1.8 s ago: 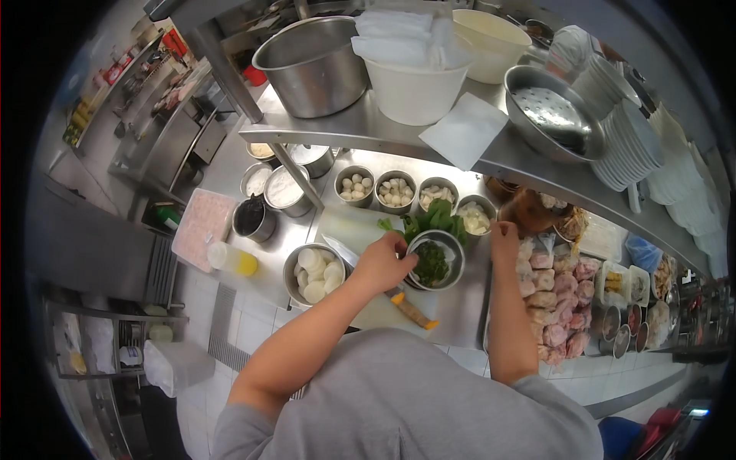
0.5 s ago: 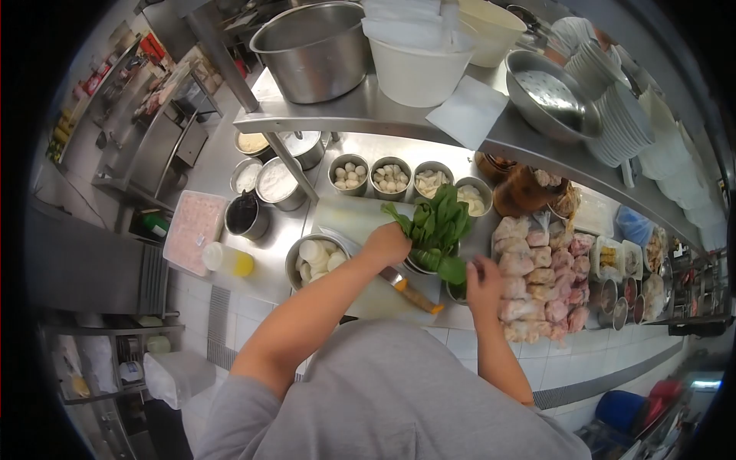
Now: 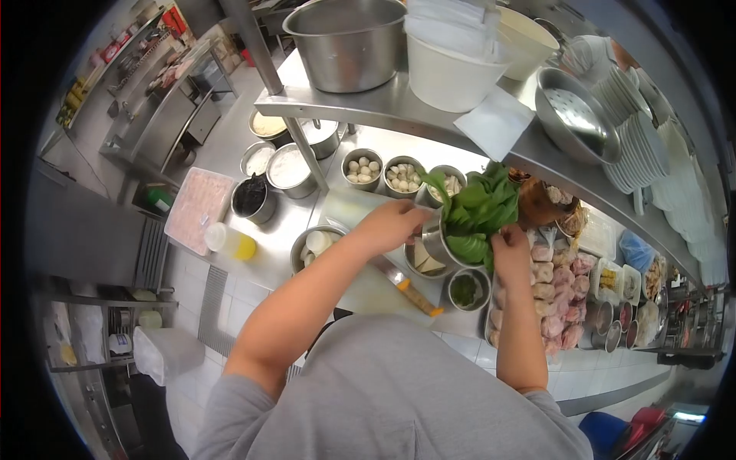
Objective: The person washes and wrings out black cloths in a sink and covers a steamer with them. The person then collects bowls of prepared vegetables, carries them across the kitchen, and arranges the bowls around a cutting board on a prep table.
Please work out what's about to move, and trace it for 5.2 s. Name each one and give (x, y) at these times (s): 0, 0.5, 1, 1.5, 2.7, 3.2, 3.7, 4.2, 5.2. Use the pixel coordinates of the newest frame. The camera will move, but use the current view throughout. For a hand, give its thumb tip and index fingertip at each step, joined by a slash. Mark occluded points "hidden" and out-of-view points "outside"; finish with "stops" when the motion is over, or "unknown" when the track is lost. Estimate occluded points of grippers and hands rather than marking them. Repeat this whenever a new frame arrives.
steel bowl of leafy greens: (467, 223) (423, 152) (358, 129) stops
steel bowl of white radish slices: (316, 250) (316, 250) (316, 250) (320, 260) (404, 159) (419, 135) (417, 142) (405, 140) (405, 140)
steel bowl of tofu slices: (425, 259) (425, 259) (425, 259) (425, 259) (425, 259) (425, 259) (425, 259) (428, 253) (454, 154)
steel bowl of dark mushrooms: hidden hidden hidden hidden (330, 260) (330, 260) (331, 259) (331, 259) (266, 264)
left hand: (425, 215)/(416, 224) (245, 298)/(249, 295) (270, 307)/(274, 302) (296, 260)/(292, 263) (285, 253)/(294, 245) (309, 272)/(304, 262) (310, 263)/(302, 265) (305, 256)/(300, 262) (240, 280)/(244, 286)
right hand: (493, 233)/(497, 233) (457, 147)/(461, 144) (395, 133)/(398, 131) (347, 245)/(359, 246) (432, 147)/(434, 148) (436, 126)/(441, 123) (436, 139)/(442, 133) (449, 244)/(458, 243) (470, 152)/(477, 148)

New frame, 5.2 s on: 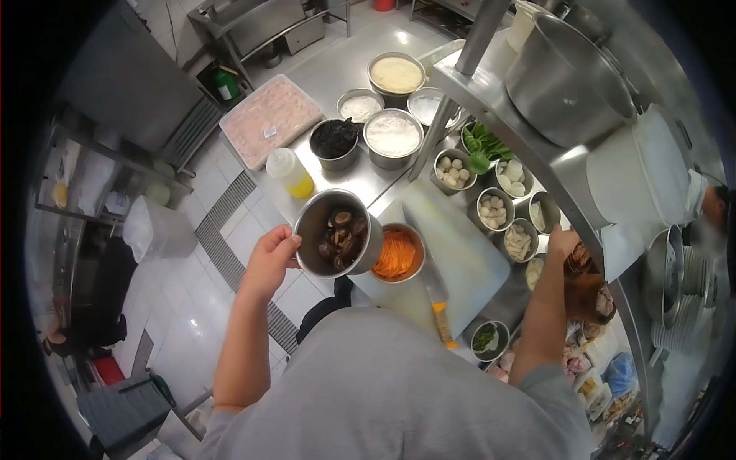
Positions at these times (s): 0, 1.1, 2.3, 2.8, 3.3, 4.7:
steel bowl of dark mushrooms: (337, 233) (371, 185) (366, 233) (369, 237) (392, 227) (535, 181)
steel bowl of orange carrot slices: (397, 253) (389, 253) (417, 262) (387, 273) (395, 282) (525, 233)
left hand: (297, 233)/(297, 241) (338, 185)/(334, 195) (344, 245)/(334, 251) (345, 241)/(338, 249) (317, 241)/(320, 239) (271, 315)/(271, 316)
right hand: (553, 218)/(559, 217) (413, 244)/(421, 231) (381, 246)/(399, 246) (394, 251)/(383, 234) (397, 256)/(401, 248) (554, 215)/(553, 204)

